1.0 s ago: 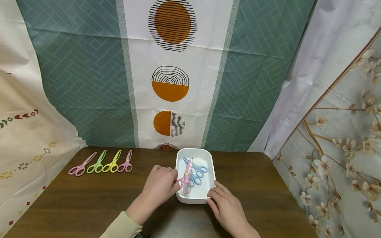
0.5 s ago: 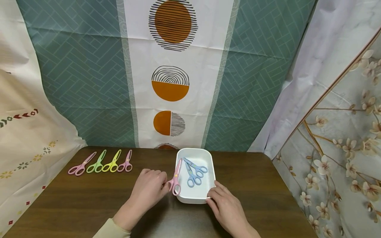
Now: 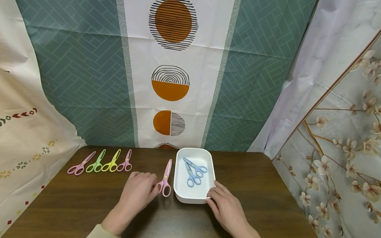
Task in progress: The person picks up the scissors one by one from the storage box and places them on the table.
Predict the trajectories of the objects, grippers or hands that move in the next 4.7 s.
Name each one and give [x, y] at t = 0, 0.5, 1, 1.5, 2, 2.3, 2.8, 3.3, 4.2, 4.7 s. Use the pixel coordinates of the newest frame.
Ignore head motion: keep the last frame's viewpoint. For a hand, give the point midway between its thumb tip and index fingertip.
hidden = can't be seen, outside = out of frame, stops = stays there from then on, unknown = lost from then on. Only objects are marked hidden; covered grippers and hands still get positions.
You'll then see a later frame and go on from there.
pink scissors: [165, 180] [161, 181] [158, 185] [155, 188] [152, 188] stops
left hand: [152, 188] [148, 189] [145, 193] [143, 195] [140, 195] [140, 195] [140, 195] [148, 193] [157, 205] [157, 206]

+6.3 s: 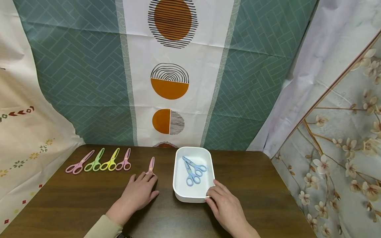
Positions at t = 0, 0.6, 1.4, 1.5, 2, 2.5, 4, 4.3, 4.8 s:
pink scissors: [151, 169] [149, 163] [146, 160] [146, 160] [143, 159] hidden [140, 159] stops
left hand: [155, 186] [155, 178] [151, 173] [150, 173] [148, 172] unknown

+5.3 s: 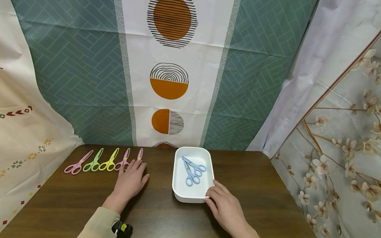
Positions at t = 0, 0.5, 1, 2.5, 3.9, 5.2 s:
left hand: [145, 170] [153, 171] [165, 174] [189, 182] stops

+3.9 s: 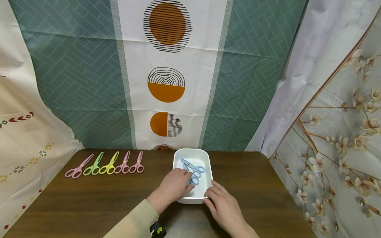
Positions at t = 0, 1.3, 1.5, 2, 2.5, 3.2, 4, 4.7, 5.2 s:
light blue scissors: [192, 177] [193, 178] [193, 177] [193, 178] [192, 180] [190, 176] [190, 174] [188, 176] [186, 173]
left hand: [190, 182] [189, 182] [189, 182] [190, 182] [188, 181] [189, 180] [188, 181] [185, 177] [182, 174]

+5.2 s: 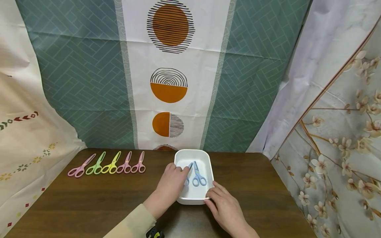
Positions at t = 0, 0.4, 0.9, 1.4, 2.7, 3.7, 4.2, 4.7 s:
light blue scissors: [188, 173] [184, 174] [175, 175] [164, 178] [154, 190] stops
left hand: [184, 174] [178, 177] [168, 181] [156, 187] [148, 197] [150, 200] [156, 207] [156, 207]

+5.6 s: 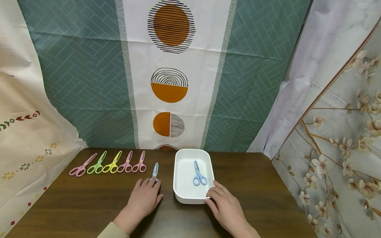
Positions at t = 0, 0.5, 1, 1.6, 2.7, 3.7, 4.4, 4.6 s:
light blue scissors: [154, 175] [153, 169] [154, 164] stops
left hand: [159, 189] [159, 181] [160, 176] [160, 173] [160, 173] [168, 168] [186, 175] [189, 177]

